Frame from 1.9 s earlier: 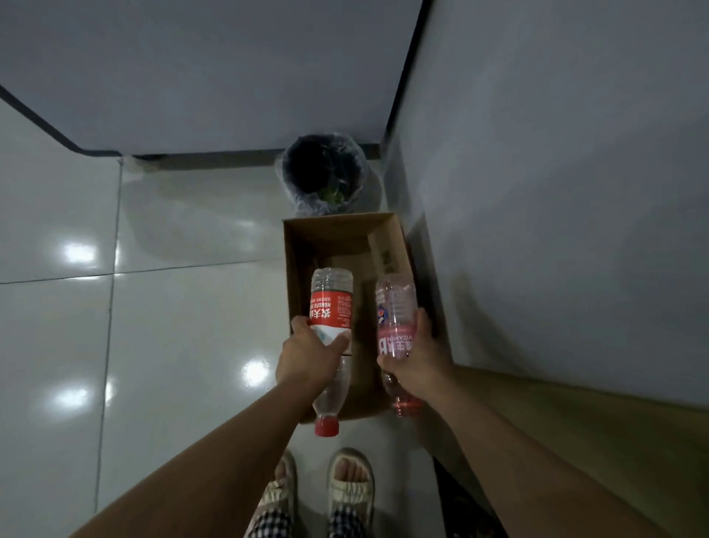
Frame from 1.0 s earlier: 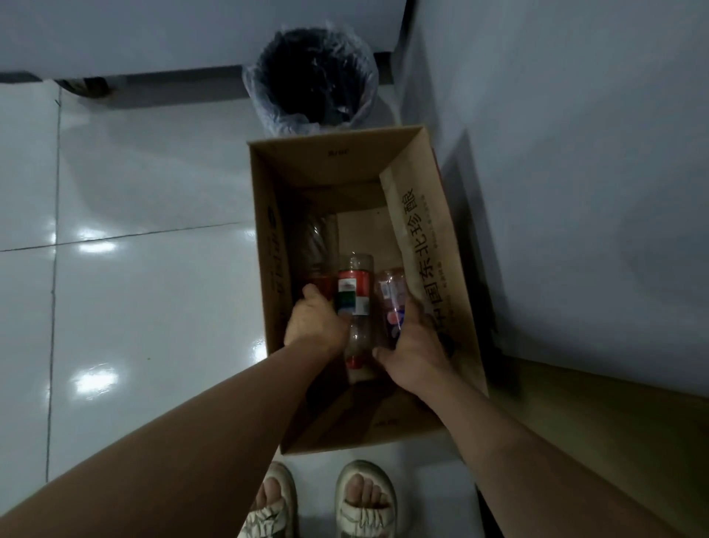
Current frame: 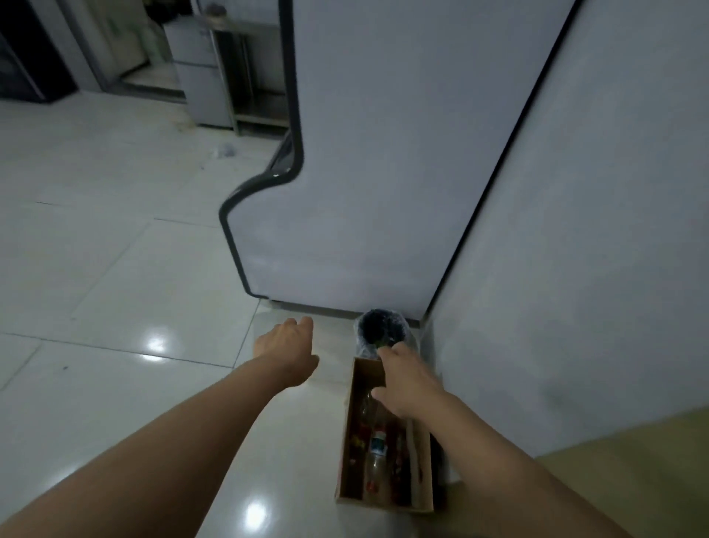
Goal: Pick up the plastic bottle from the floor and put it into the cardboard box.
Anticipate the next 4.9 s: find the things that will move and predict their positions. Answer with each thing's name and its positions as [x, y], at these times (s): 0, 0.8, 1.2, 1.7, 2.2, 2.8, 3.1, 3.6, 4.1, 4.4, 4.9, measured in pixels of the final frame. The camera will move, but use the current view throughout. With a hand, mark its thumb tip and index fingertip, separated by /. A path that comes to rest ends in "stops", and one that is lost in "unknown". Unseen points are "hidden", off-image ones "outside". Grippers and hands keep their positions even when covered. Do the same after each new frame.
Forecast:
left hand: [317, 349]/[308, 323] outside outside outside outside outside [35, 14]/[37, 10] [99, 13]/[103, 12] [149, 28]/[153, 28] [168, 45]/[172, 46] [195, 88]/[199, 90]
right hand: [372, 384]/[378, 346] outside outside outside outside [42, 26]/[56, 19] [75, 21]/[86, 14] [129, 19]/[140, 15] [171, 35]/[182, 35] [184, 50]/[196, 53] [199, 92]/[210, 95]

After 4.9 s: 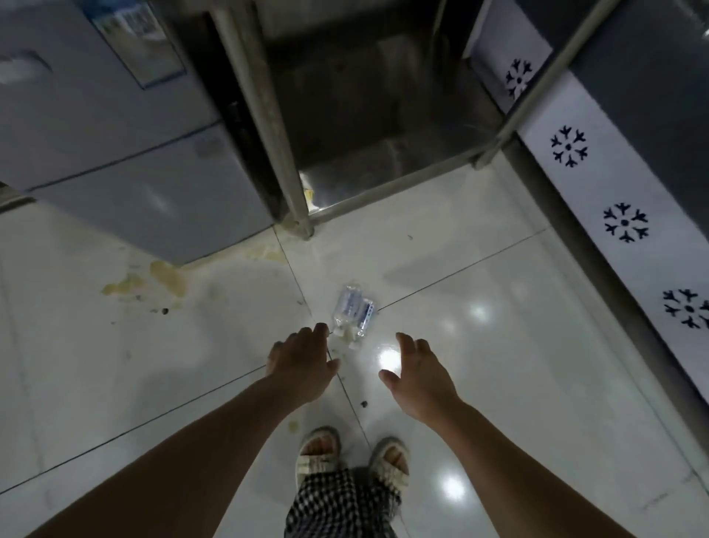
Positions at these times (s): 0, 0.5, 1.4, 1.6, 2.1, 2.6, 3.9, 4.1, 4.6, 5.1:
clear bottle with pale blue label: [347, 310] [347, 310] [346, 306] [355, 303] [449, 266] outside hidden hidden hidden hidden
clear bottle with dark blue and white label: [362, 321] [362, 321] [383, 328] [405, 320] [567, 284] hidden hidden hidden hidden hidden
left hand: [341, 352]/[326, 327] [348, 325]/[337, 309] [350, 321]/[336, 303] [358, 318]/[344, 293] [451, 297]/[436, 238] outside unknown
right hand: [382, 365]/[399, 331] [364, 329]/[383, 311] [374, 327]/[394, 316] [394, 320]/[416, 307] [543, 292]/[587, 246] unknown

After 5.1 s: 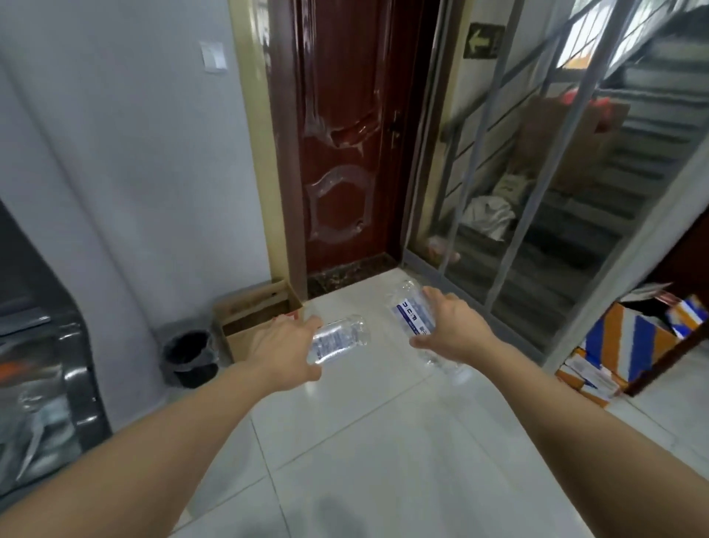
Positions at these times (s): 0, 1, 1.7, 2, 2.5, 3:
clear bottle with pale blue label: [329, 342] [316, 211] [265, 233] [260, 246] [265, 273] [267, 318]
clear bottle with dark blue and white label: [423, 326] [354, 188] [288, 204] [271, 222] [268, 261] [269, 305]
left hand: [323, 363]/[323, 318] [319, 216]/[307, 206] [272, 235]/[256, 232] [267, 247]/[250, 249] [271, 270]/[265, 279] [272, 314]/[269, 323]
right hand: [406, 338]/[421, 286] [351, 192]/[347, 174] [287, 207]/[277, 200] [270, 224]/[258, 220] [267, 263]/[258, 262] [269, 308]/[258, 305]

